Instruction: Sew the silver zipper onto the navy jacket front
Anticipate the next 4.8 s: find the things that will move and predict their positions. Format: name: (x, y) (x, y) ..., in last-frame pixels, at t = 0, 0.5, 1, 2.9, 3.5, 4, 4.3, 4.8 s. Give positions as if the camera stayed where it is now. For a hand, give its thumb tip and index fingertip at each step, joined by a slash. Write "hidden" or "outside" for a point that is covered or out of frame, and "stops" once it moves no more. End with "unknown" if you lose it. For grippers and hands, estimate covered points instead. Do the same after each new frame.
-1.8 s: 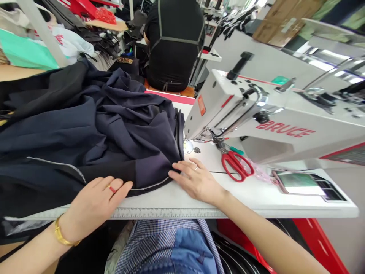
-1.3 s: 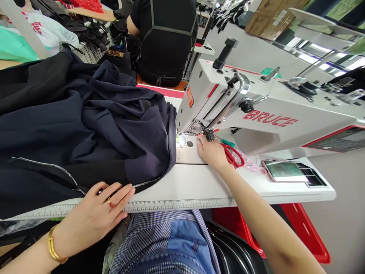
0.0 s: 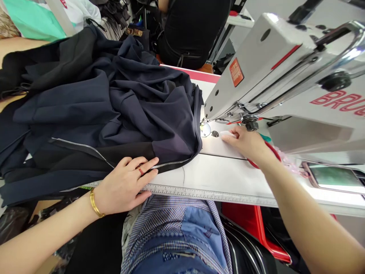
navy jacket: (111, 110) (108, 109) (107, 111) (81, 107) (105, 111) (109, 108) (108, 109) (104, 110)
silver zipper on black tape: (163, 165) (155, 168) (154, 168) hidden (171, 156) (176, 164) (180, 162) (180, 162)
white tailor's chalk: (226, 136) (166, 169) (162, 170) (235, 149) (235, 149) (235, 149) (231, 149) (229, 156)
left hand: (151, 190)/(156, 174) (152, 191)/(158, 172) (152, 191)/(156, 173) (1, 122)/(15, 124) (167, 160)/(169, 150) (158, 179)/(169, 174) (162, 183)/(171, 173) (163, 183)/(172, 170)
right hand: (223, 137)/(230, 138) (165, 173)/(163, 160) (163, 172)/(160, 164) (163, 153)/(170, 143) (185, 157)/(183, 162) (199, 169)/(185, 165) (228, 154)/(232, 144) (224, 156)/(227, 158)

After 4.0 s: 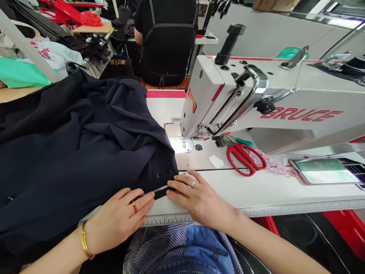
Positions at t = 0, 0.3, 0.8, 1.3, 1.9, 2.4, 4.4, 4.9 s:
navy jacket: (83, 148) (83, 148) (79, 151) (80, 148) (82, 149) (85, 146) (119, 136) (56, 151)
silver zipper on black tape: (160, 190) (166, 185) (165, 186) (158, 189) (154, 191) (153, 192) (185, 178) hidden
white tailor's chalk: (216, 161) (214, 162) (213, 170) (162, 193) (162, 194) (160, 195) (214, 160) (214, 160)
left hand: (143, 211)/(154, 202) (148, 215)/(157, 201) (149, 214)/(157, 197) (150, 212)/(157, 195) (149, 212)/(153, 198) (150, 212)/(154, 198) (170, 176)/(179, 175) unknown
right hand: (183, 192)/(169, 190) (213, 168)/(214, 157) (209, 171)/(213, 172) (163, 196)/(161, 195) (162, 197)/(157, 187) (162, 197)/(156, 189) (197, 174)/(192, 168) unknown

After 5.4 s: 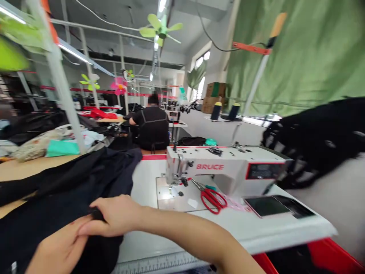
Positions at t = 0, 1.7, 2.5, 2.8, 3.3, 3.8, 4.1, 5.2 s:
navy jacket: (71, 194) (74, 225) (76, 218) (82, 213) (86, 215) (82, 223) (86, 215) (101, 209)
silver zipper on black tape: hidden (88, 233) (107, 240) (113, 246) (123, 235) (134, 241) (132, 245) (146, 245)
left hand: (88, 233)/(95, 222) outside outside outside/(101, 258) (109, 261)/(113, 248) (118, 268)/(125, 265) outside/(126, 265) outside
right hand: (85, 220)/(94, 203) (121, 159)/(133, 160) (114, 228)/(126, 222) (115, 235)/(123, 229) (121, 256)/(119, 256) (128, 255)/(134, 265) (130, 257)/(133, 268) (145, 234)/(144, 250)

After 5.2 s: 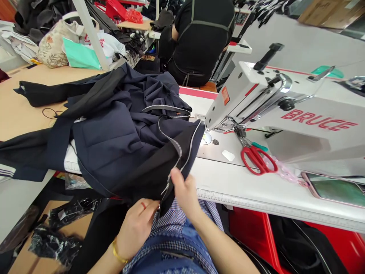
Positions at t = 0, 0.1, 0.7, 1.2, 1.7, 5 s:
silver zipper on black tape: (172, 175) (173, 183) (167, 178) (150, 187) (143, 205) hidden
left hand: (151, 211)/(161, 207) (147, 218)/(155, 211) (156, 195)/(164, 190) (127, 216)/(130, 223) (136, 210)/(143, 217) unknown
right hand: (174, 169)/(171, 179) (179, 165)/(172, 173) (178, 188)/(170, 187) (174, 168)/(167, 171) (137, 187)/(123, 178) unknown

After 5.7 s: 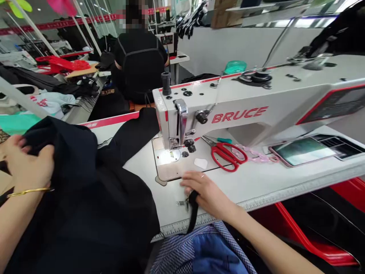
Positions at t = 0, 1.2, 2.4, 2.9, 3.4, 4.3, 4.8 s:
navy jacket: hidden (69, 224) (92, 205) (78, 187) (97, 173) (116, 159) (120, 157)
silver zipper on black tape: (191, 205) (147, 261) (155, 175) (170, 187) (181, 225) (176, 191) (184, 183)
right hand: (193, 189)/(180, 185) (136, 242)/(142, 251) (154, 168)/(152, 155) (168, 174)/(158, 170) (172, 222)/(164, 199) (172, 185)/(176, 182) (181, 163)/(180, 166)

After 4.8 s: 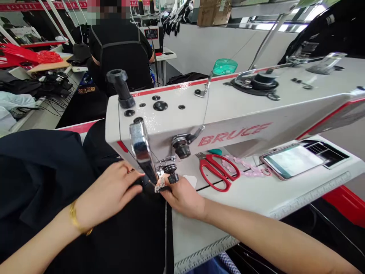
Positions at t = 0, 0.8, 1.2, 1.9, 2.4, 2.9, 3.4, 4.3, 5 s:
navy jacket: (71, 194) (47, 218) (62, 207) (71, 193) (70, 206) (66, 214) (64, 221) (60, 226) (59, 222)
silver zipper on black tape: (166, 217) outside outside (166, 257) (166, 253) (172, 218) (174, 239) (167, 225) (164, 227)
right hand: (162, 186)/(161, 191) (153, 243)/(157, 249) (161, 269)/outside (171, 244)/(162, 258) (160, 223)/(148, 224) (170, 187)/(162, 189) (162, 203)/(156, 205) (167, 194)/(159, 190) (163, 196)/(158, 201)

